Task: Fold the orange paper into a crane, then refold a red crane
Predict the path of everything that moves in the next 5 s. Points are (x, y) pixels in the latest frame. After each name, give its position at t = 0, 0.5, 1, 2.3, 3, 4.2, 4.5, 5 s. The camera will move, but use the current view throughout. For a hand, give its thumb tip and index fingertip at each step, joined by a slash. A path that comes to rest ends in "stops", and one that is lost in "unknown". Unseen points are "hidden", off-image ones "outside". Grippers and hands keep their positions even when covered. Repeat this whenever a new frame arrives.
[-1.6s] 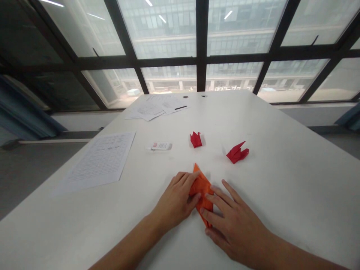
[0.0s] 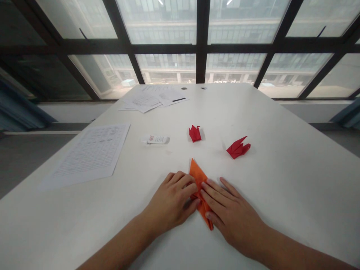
left hand: (198, 199)/(196, 196) (195, 198)/(195, 193) (191, 198)/(190, 196) (193, 186)/(201, 176) (194, 188)/(199, 175) (188, 201)/(183, 203) (193, 189)/(187, 195) (189, 184)/(192, 167)
right hand: (208, 210)/(198, 193) (210, 212)/(201, 187) (205, 220)/(195, 196) (210, 210)/(206, 185) (220, 202)/(205, 188) (216, 193)/(211, 178) (215, 194)/(212, 180) (221, 198)/(211, 187)

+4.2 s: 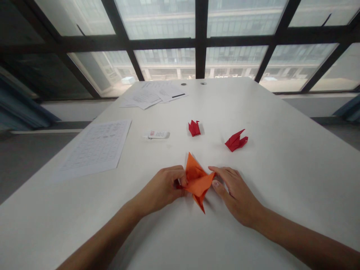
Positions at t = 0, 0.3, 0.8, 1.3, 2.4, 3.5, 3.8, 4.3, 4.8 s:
orange origami paper: (198, 182) (197, 185) (199, 186) (197, 181) (196, 185) (200, 194) (196, 195) (199, 194) (204, 193)
left hand: (187, 189)/(182, 191) (192, 178)/(186, 184) (188, 174)/(191, 158) (193, 171)/(191, 174) (190, 179)/(200, 178) (190, 191)/(199, 186) (184, 189)/(190, 190) (175, 188)/(189, 190) (188, 199)/(200, 183)
right hand: (213, 182)/(208, 169) (213, 182)/(209, 171) (218, 187)/(209, 177) (211, 182)/(208, 173) (216, 185)/(206, 179) (215, 191)/(206, 191) (213, 194)/(205, 191) (217, 228)/(205, 216) (216, 210)/(202, 201)

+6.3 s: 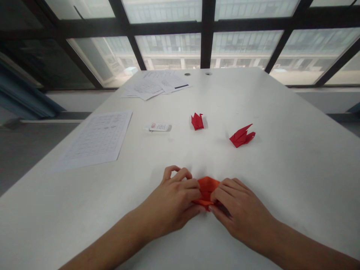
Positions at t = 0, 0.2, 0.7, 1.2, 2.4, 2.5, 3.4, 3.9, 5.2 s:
orange origami paper: (206, 193) (205, 196) (206, 194) (206, 191) (203, 180) (202, 179) (206, 167) (198, 175) (209, 185)
left hand: (205, 211)/(201, 210) (207, 210)/(198, 214) (195, 204)/(200, 203) (186, 194)/(199, 200) (190, 179)/(192, 169) (189, 176)/(190, 171) (187, 160)/(174, 141) (195, 167)/(191, 160) (205, 188)/(204, 175)
right hand: (214, 204)/(215, 208) (214, 203)/(205, 195) (216, 197)/(207, 192) (214, 194)/(206, 176) (218, 182)/(214, 170) (219, 181)/(216, 174) (221, 172)/(223, 172) (212, 185)/(219, 187) (218, 177)/(212, 174)

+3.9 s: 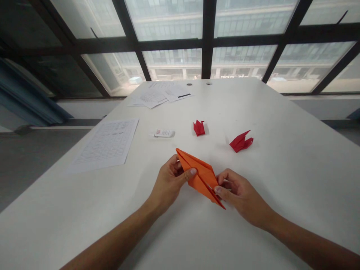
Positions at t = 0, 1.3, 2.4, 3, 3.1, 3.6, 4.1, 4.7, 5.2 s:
orange origami paper: (200, 177) (211, 188) (209, 190) (209, 189) (209, 189) (208, 189) (209, 189) (211, 190) (213, 190)
left hand: (198, 169)/(193, 163) (207, 191)/(206, 178) (200, 184)/(204, 185) (202, 181)/(199, 185) (202, 181)/(199, 185) (199, 185)/(202, 182) (202, 187)/(205, 184) (192, 188)/(205, 185) (205, 203)/(212, 191)
right hand: (213, 186)/(220, 188) (219, 180)/(214, 177) (218, 189)/(212, 190) (217, 189)/(212, 188) (217, 189)/(211, 187) (217, 190)/(212, 188) (218, 190)/(213, 188) (232, 198)/(223, 199) (227, 200)/(222, 198)

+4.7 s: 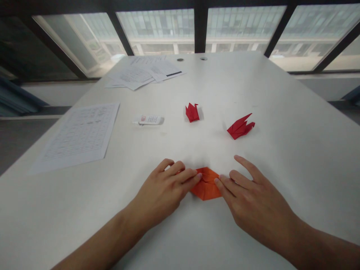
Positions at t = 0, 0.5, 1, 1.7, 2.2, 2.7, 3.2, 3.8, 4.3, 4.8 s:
left hand: (185, 182)/(199, 178) (199, 200)/(207, 186) (201, 192)/(205, 188) (202, 185)/(199, 189) (201, 184)/(198, 187) (190, 182)/(200, 184) (193, 191)/(204, 186) (203, 185)/(204, 182) (203, 184)/(206, 182) (201, 188)/(204, 162)
right hand: (230, 192)/(220, 193) (224, 194)/(218, 191) (209, 196)/(210, 196) (211, 183)/(211, 187) (210, 183)/(214, 187) (210, 183)/(210, 187) (204, 221)/(205, 184) (206, 226)/(205, 187) (232, 212)/(218, 193) (211, 188)/(206, 171)

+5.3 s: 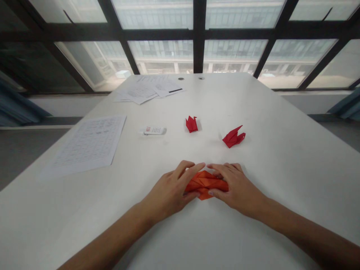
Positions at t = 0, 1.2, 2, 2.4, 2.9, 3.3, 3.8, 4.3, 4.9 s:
left hand: (196, 191)/(204, 165) (203, 197)/(199, 197) (201, 193)/(200, 197) (201, 194)/(199, 199) (202, 192)/(200, 196) (202, 193)/(199, 195) (202, 193)/(198, 195) (199, 192)/(196, 193) (199, 185)/(201, 174)
right hand: (211, 189)/(207, 170) (223, 198)/(210, 181) (213, 192)/(215, 196) (214, 192)/(218, 199) (214, 193)/(219, 199) (217, 193)/(222, 199) (218, 194)/(223, 199) (219, 193)/(222, 192) (219, 193)/(209, 176)

